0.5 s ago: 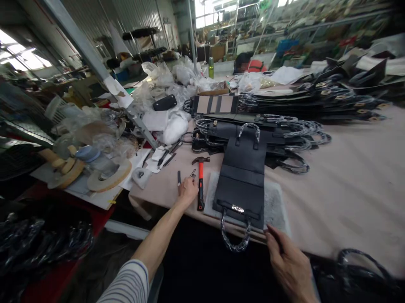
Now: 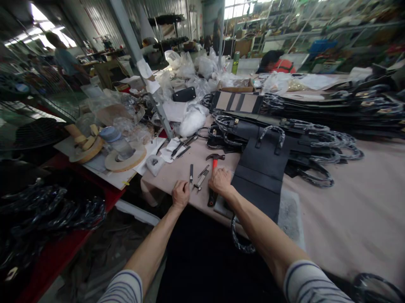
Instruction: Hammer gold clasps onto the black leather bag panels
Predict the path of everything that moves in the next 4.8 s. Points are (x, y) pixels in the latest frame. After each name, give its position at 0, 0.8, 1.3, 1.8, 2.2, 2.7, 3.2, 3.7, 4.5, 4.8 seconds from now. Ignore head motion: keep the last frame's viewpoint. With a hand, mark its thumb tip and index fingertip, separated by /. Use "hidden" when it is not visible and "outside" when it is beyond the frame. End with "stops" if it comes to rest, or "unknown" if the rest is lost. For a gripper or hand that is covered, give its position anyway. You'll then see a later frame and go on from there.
red-handled claw hammer: (214, 175) (321, 211) (336, 234) (333, 243) stops
left hand: (187, 184)/(189, 183) (206, 193)/(206, 187) (246, 234)/(246, 207) (239, 220)/(244, 203) (236, 214)/(241, 200) (236, 217)/(242, 201) (236, 220)/(240, 202) (246, 209)/(249, 205) (199, 175)/(198, 173) (199, 173)/(196, 174)
right hand: (212, 179)/(215, 171) (317, 201)/(305, 199) (327, 231)/(328, 233) (286, 227)/(293, 223) (281, 225)/(283, 215) unknown

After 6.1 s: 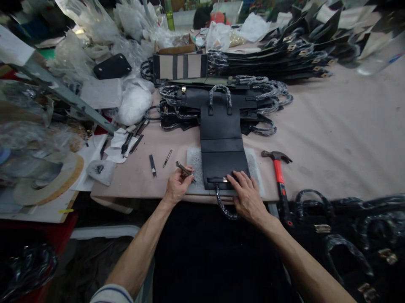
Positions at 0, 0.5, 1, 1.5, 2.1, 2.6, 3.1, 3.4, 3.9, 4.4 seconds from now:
silver metal punch with flared head: (185, 170) (189, 167) (193, 170) (195, 172) (191, 173) (192, 175) (196, 179) (197, 178) (195, 177) (198, 179)
left hand: (192, 176)/(192, 172) (199, 173)/(200, 169) (204, 175)/(204, 171) (206, 176)/(206, 172) (204, 176)/(203, 173) (204, 178)/(205, 173) (206, 181)/(208, 176) stops

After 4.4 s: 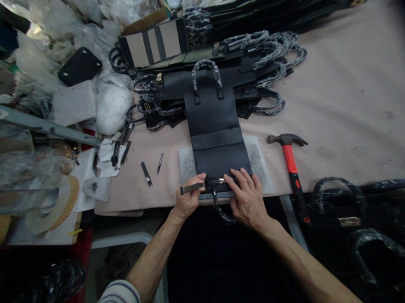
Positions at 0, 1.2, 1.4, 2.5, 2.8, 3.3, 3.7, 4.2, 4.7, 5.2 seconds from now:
red-handled claw hammer: (292, 171) (292, 171) (292, 170) (248, 202) (245, 202) (294, 165) (290, 173) stops
silver metal punch with flared head: (192, 188) (201, 183) (203, 182) (205, 185) (205, 183) (203, 181) (202, 180) (192, 182) (188, 177) (225, 176)
left hand: (202, 188)/(205, 183) (205, 186)/(208, 183) (206, 187)/(209, 183) (206, 188)/(209, 186) (205, 187)/(209, 186) (205, 187)/(209, 184) (204, 186)/(207, 182) (201, 184)/(202, 181) (203, 181)/(203, 176) (237, 181)/(238, 176)

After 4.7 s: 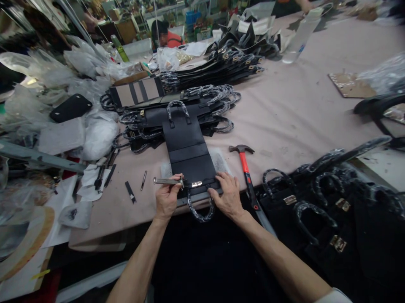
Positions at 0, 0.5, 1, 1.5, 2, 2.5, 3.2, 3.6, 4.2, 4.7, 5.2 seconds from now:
red-handled claw hammer: (247, 173) (247, 173) (247, 173) (247, 173) (247, 173) (247, 173) (247, 173) (247, 173) (247, 173) (245, 170) (256, 156)
silver metal punch with flared head: (168, 182) (197, 178) (202, 181) (201, 179) (200, 183) (202, 181) (202, 184) (201, 183) (205, 178) (209, 174) (211, 174)
left hand: (180, 183)/(180, 179) (206, 180)/(206, 176) (210, 182)/(211, 178) (210, 181)/(210, 177) (210, 182)/(211, 179) (209, 181)/(211, 177) (209, 183)/(211, 180) (209, 182)/(210, 178) (210, 181)/(212, 177) (211, 181)/(214, 177) (211, 182)/(214, 181)
right hand: (211, 189)/(214, 177) (218, 189)/(214, 187) (221, 192)/(212, 187) (221, 192)/(212, 187) (221, 192)/(212, 187) (221, 191)/(212, 187) (210, 174)/(213, 174) (211, 174)/(212, 172) (213, 172)/(211, 170) (243, 172)/(245, 168) (250, 162)/(250, 168)

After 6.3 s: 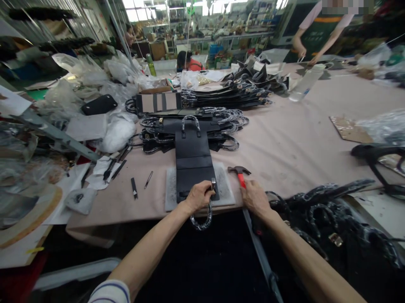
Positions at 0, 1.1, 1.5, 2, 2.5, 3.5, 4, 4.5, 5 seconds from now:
silver metal punch with flared head: (213, 183) (161, 186) (156, 196) (131, 206) (131, 216) (157, 188) stops
left hand: (212, 192)/(215, 192) (172, 191)/(171, 189) (165, 200)/(165, 197) (141, 208)/(141, 206) (137, 215)/(138, 211) (182, 195)/(179, 193) (189, 194)/(192, 196) (180, 198)/(189, 203) (180, 205)/(190, 200)
right hand: (240, 187)/(239, 185) (177, 200)/(176, 195) (168, 203)/(169, 207) (150, 209)/(156, 222) (143, 218)/(148, 225) (209, 195)/(208, 192) (209, 194)/(206, 195) (217, 193)/(211, 199) (216, 208)/(205, 198)

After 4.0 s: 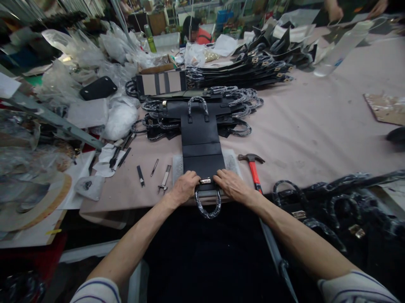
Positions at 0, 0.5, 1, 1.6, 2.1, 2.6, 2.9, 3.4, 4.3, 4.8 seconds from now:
flat dark metal chisel punch: (140, 175) (140, 175) (140, 175) (140, 175) (140, 174) (142, 174) (148, 176) (159, 174) (176, 172) (175, 171)
left hand: (197, 182)/(200, 184) (187, 186)/(197, 191) (188, 193)/(198, 188) (191, 198)/(198, 189) (146, 180)/(139, 185) (146, 178)/(143, 181) (151, 177)/(151, 179) (163, 179)/(163, 175) (181, 181)/(179, 175) (182, 175)/(179, 173)
right hand: (218, 182)/(215, 183) (227, 181)/(220, 188) (226, 196)/(214, 186) (223, 188)/(214, 178) (230, 187)/(222, 176) (225, 189)/(219, 179) stops

